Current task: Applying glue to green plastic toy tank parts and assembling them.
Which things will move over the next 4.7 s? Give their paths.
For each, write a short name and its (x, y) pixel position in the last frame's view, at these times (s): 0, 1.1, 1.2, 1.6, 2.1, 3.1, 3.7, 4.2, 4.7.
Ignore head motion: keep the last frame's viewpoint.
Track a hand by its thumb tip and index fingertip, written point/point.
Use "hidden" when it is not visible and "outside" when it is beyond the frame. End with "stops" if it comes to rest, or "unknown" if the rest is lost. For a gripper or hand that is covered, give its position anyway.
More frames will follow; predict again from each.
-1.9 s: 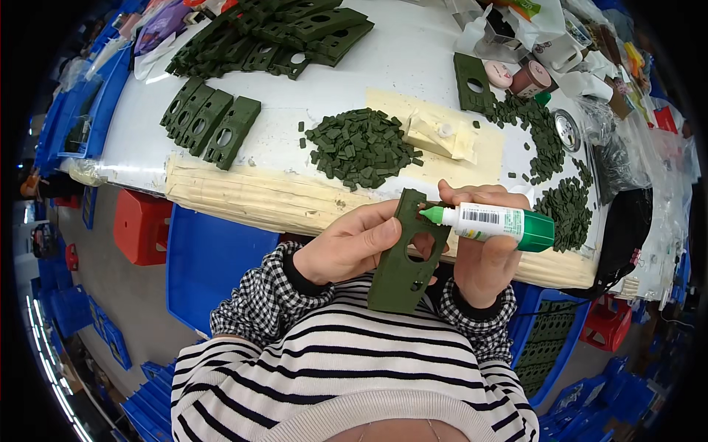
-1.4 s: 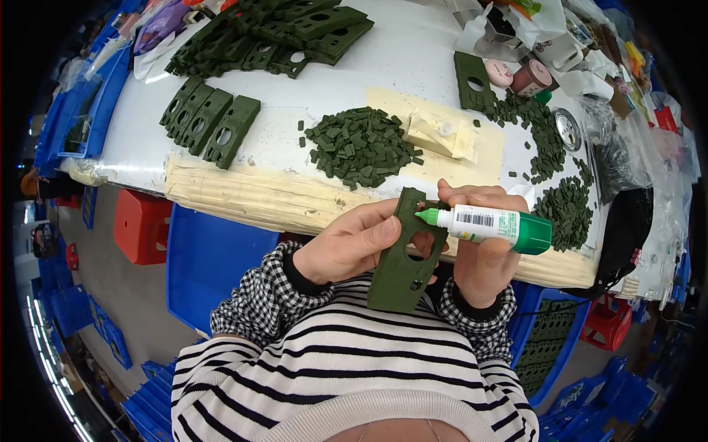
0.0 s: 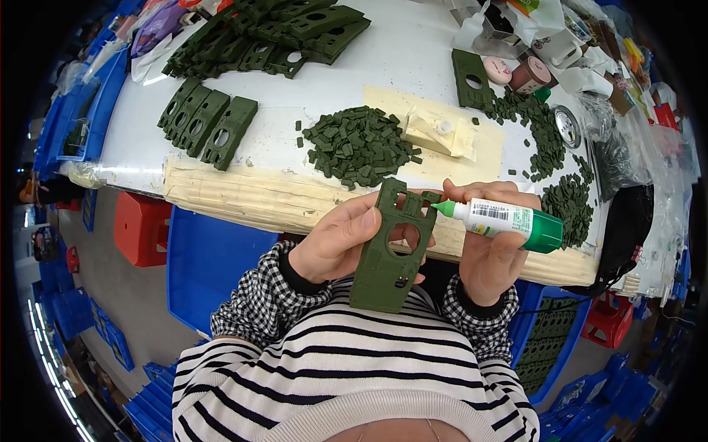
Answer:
green toy tank hull plate: (394, 246) (384, 241) (345, 218) (250, 161) (234, 136) stops
green toy tank hull plate: (326, 19) (326, 19) (326, 19) (326, 19) (326, 19) (361, 47) (397, 225) (392, 223) (386, 221)
white and green glue bottle: (500, 221) (513, 214) (525, 215) (506, 208) (501, 209) (534, 232) (497, 222) (490, 219) (486, 216)
left hand: (371, 206)/(427, 203) (353, 201)/(411, 180) (294, 200)/(345, 142) (268, 179)/(212, 168) (250, 153)/(207, 132) (352, 71)/(352, 25) (384, 252)/(395, 191) unknown
right hand: (519, 244)/(488, 188) (547, 233)/(501, 186) (561, 237)/(517, 190) (543, 229)/(497, 185) (535, 229)/(490, 187) (562, 259)/(525, 208) (507, 239)/(485, 192) (497, 236)/(479, 190) (500, 230)/(475, 188)

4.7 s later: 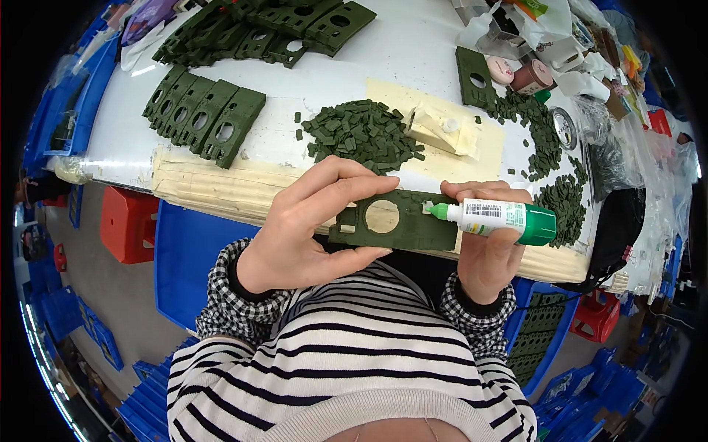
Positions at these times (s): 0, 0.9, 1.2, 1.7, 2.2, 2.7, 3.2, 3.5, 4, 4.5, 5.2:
green toy tank hull plate: (393, 220) (384, 203) (391, 238) (405, 256) (404, 256) (402, 255) (401, 255) (401, 254) (396, 252) (389, 253) (387, 253)
white and green glue bottle: (493, 218) (495, 210) (511, 209) (488, 222) (485, 224) (481, 226) (483, 225) (479, 224) (501, 220) stops
left hand: (377, 247)/(393, 184) (374, 229)/(353, 128) (368, 188)/(414, 165) (394, 216)/(432, 191) (395, 218)/(431, 191) (392, 215)/(430, 193) (392, 215)/(430, 193) (390, 216)/(428, 192) (388, 208)/(429, 190) (378, 205)/(430, 193) (376, 205)/(430, 193)
right hand: (508, 232)/(482, 188) (534, 229)/(482, 192) (552, 233)/(501, 187) (500, 240)/(473, 189) (496, 245)/(470, 189) (496, 250)/(465, 193) (501, 246)/(469, 192) (493, 247)/(466, 192) (526, 244)/(488, 191) stops

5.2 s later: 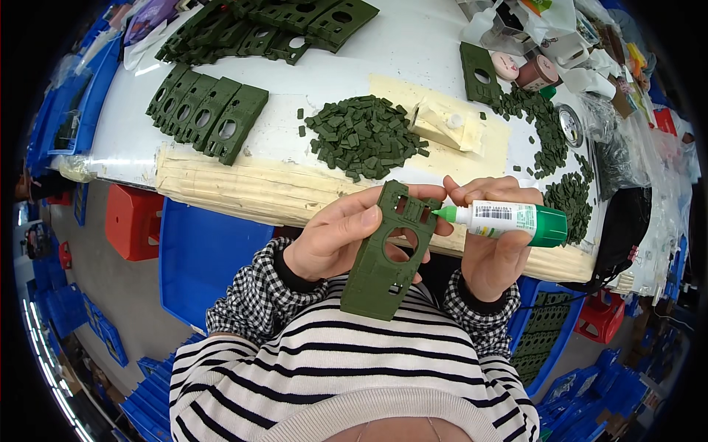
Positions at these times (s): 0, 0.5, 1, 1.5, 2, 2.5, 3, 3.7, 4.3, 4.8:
green toy tank hull plate: (389, 251) (387, 249) (387, 249) (380, 241) (379, 229) (386, 213) (380, 206) (400, 208) (394, 210) (392, 211)
white and green glue bottle: (503, 221) (500, 224) (528, 220) (545, 218) (504, 178) (502, 166) stops
white tissue: hidden hidden hidden (496, 216) (513, 207) (529, 197) stops
small green plastic hatch piece: hidden hidden hidden hidden hidden hidden hidden (471, 196) (463, 190) (448, 196)
left hand: (378, 202)/(434, 190) (376, 199)/(433, 187) (375, 197)/(432, 186) (361, 191)/(418, 171) (345, 205)/(401, 169) (357, 222)/(375, 153) (364, 238)/(372, 156) (396, 252)/(386, 181) (392, 254)/(383, 186) (391, 255)/(380, 190)

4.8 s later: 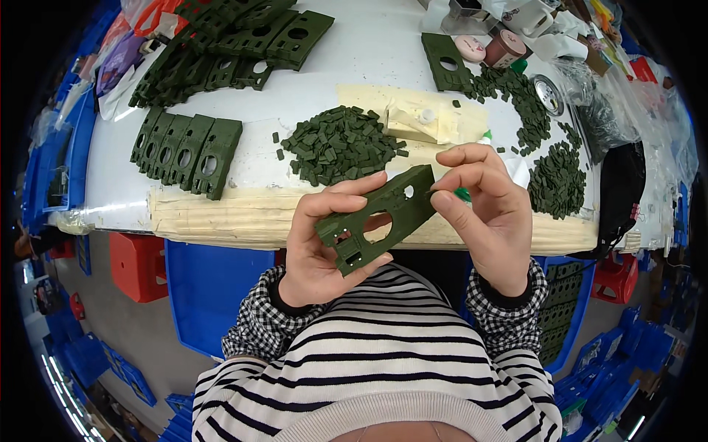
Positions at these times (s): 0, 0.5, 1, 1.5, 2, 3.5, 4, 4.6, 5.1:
green toy tank hull plate: (378, 219) (378, 219) (378, 220) (377, 221) (375, 222) (346, 212) (318, 201) (287, 190) (295, 193)
small green plastic hatch piece: (431, 193) (419, 194) (414, 195) (411, 196) (407, 195) (377, 189) (340, 175) (298, 161) (309, 165)
right hand: (434, 202)/(436, 189) (423, 202)/(423, 192) (418, 201)/(421, 192) (417, 200)/(421, 194) (414, 201)/(418, 196) (395, 197)/(403, 188) (391, 192)/(402, 187) (409, 173)/(414, 169) (383, 171)/(388, 163)

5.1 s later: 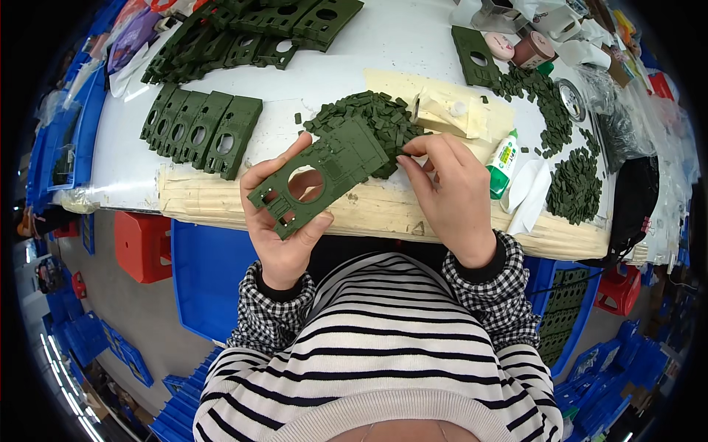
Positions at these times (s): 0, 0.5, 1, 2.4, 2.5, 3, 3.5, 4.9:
green toy tank hull plate: (319, 177) (323, 177) hidden (324, 161) (341, 148) (374, 144) (361, 129) (428, 235)
small green plastic hatch piece: (335, 148) (340, 147) hidden (338, 127) (356, 116) (385, 113) (370, 97) (451, 254)
small green plastic hatch piece: hidden hidden hidden (424, 169) (430, 167) (407, 185) (406, 164) (470, 204)
right hand: (408, 160)/(415, 153) (422, 202)/(418, 183) (426, 203)/(418, 184) (439, 191)/(435, 176) (442, 188)/(438, 172) (422, 207)/(416, 189) (418, 181)/(420, 169) (476, 211)/(473, 201)

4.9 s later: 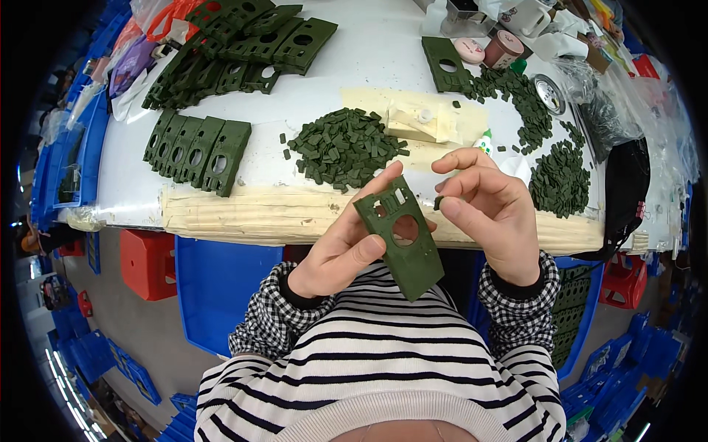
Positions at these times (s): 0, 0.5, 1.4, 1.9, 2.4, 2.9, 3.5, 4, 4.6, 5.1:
green toy tank hull plate: (402, 236) (406, 231) (404, 227) (404, 227) (401, 229) (406, 250) (393, 243) (387, 243) (382, 228) (384, 222)
small green plastic hatch piece: (426, 253) hidden hidden hidden hidden (421, 273) (409, 268) (401, 266) (387, 254) (380, 251)
small green plastic hatch piece: (438, 203) (401, 214) (396, 210) (397, 210) (391, 212) (397, 215) (382, 209) (378, 206) (386, 187) (407, 183)
small green plastic hatch piece: hidden hidden hidden hidden hidden hidden hidden (513, 148) (522, 156) (427, 225)
left hand: (380, 236)/(395, 169) (398, 239)/(403, 171) (398, 236)/(401, 167) (399, 236)/(404, 168) (394, 235)/(402, 170) (384, 232)/(411, 197) (374, 221)/(409, 190) (360, 216)/(405, 192) (342, 186)/(390, 171) (306, 171)/(384, 173)
right hand: (444, 209)/(441, 200) (413, 221)/(416, 214) (410, 216)/(416, 214) (410, 215)/(418, 214) (414, 217)/(424, 213) (415, 221)/(416, 197) (537, 159)/(541, 154) (519, 151)/(523, 147) (527, 158)/(527, 152) (435, 230)/(433, 223)

